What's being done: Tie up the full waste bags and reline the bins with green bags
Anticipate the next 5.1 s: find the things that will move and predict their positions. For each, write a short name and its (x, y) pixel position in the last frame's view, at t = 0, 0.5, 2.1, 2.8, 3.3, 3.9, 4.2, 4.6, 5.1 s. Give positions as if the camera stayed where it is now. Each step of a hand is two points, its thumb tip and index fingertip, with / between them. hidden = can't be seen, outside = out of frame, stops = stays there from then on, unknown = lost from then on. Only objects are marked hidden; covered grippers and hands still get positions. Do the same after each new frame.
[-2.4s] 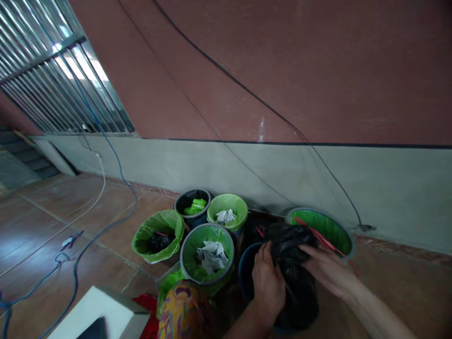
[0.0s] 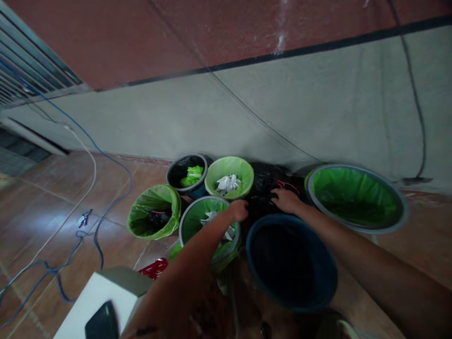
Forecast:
green bin liner bag: hidden (175, 273) hidden (222, 246) (287, 259) (300, 273) (307, 278) (297, 289) (264, 290)
left hand: (245, 213)/(249, 209) (171, 273)/(174, 266) unknown
right hand: (272, 199)/(270, 193) (233, 229)/(231, 226) unknown

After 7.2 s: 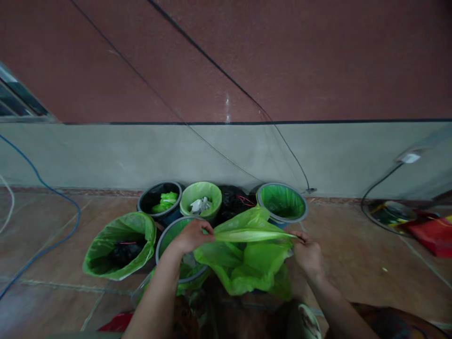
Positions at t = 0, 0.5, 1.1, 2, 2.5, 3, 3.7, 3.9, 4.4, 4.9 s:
green bin liner bag: (247, 251) (252, 249) (244, 250) (248, 256) (246, 255) (243, 261) (240, 259) (239, 259) (240, 257) (250, 239)
left hand: (215, 238)/(213, 238) (203, 235)/(209, 237) (210, 227)/(213, 229) (231, 227)/(235, 226) (208, 230)/(206, 230) (232, 232)/(234, 221) (208, 220)/(207, 223) (210, 220)/(210, 223) (207, 221)/(206, 223) (192, 223)/(198, 219)
right hand: (291, 237)/(288, 235) (297, 241)/(295, 238) (248, 235)/(244, 233) (264, 238)/(256, 233) (286, 229)/(283, 226) (264, 222)/(257, 220) (281, 228)/(281, 224) (264, 242)/(266, 232) (264, 259)/(262, 258) (311, 245)/(310, 243)

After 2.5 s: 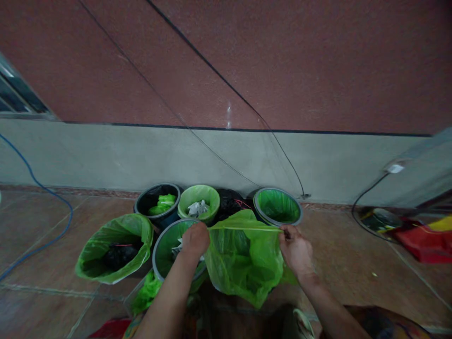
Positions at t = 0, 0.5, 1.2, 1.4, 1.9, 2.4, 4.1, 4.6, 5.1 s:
green bin liner bag: (244, 257) (242, 263) (239, 261) (238, 261) (238, 259) (248, 241) hidden (252, 277) (253, 264)
left hand: (207, 232)/(205, 232) (231, 234)/(233, 223) (208, 222)/(207, 225) (210, 222)/(209, 226) (207, 223)/(206, 226) (192, 225)/(197, 221) unknown
right hand: (283, 232)/(280, 230) (263, 225)/(256, 223) (279, 232)/(278, 228) (263, 245)/(264, 235) (262, 262)/(260, 261) (307, 249)/(305, 246) unknown

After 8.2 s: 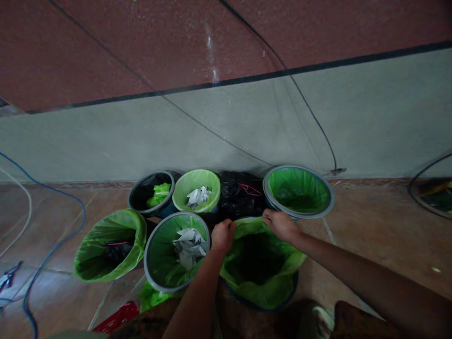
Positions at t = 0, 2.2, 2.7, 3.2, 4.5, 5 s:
left hand: (234, 224)/(234, 230) (218, 238)/(219, 244) (213, 257)/(216, 255) (214, 254)/(217, 249) (224, 278)/(226, 277) (227, 291)/(226, 290)
right hand: (263, 220)/(265, 222) (281, 232)/(281, 240) unknown

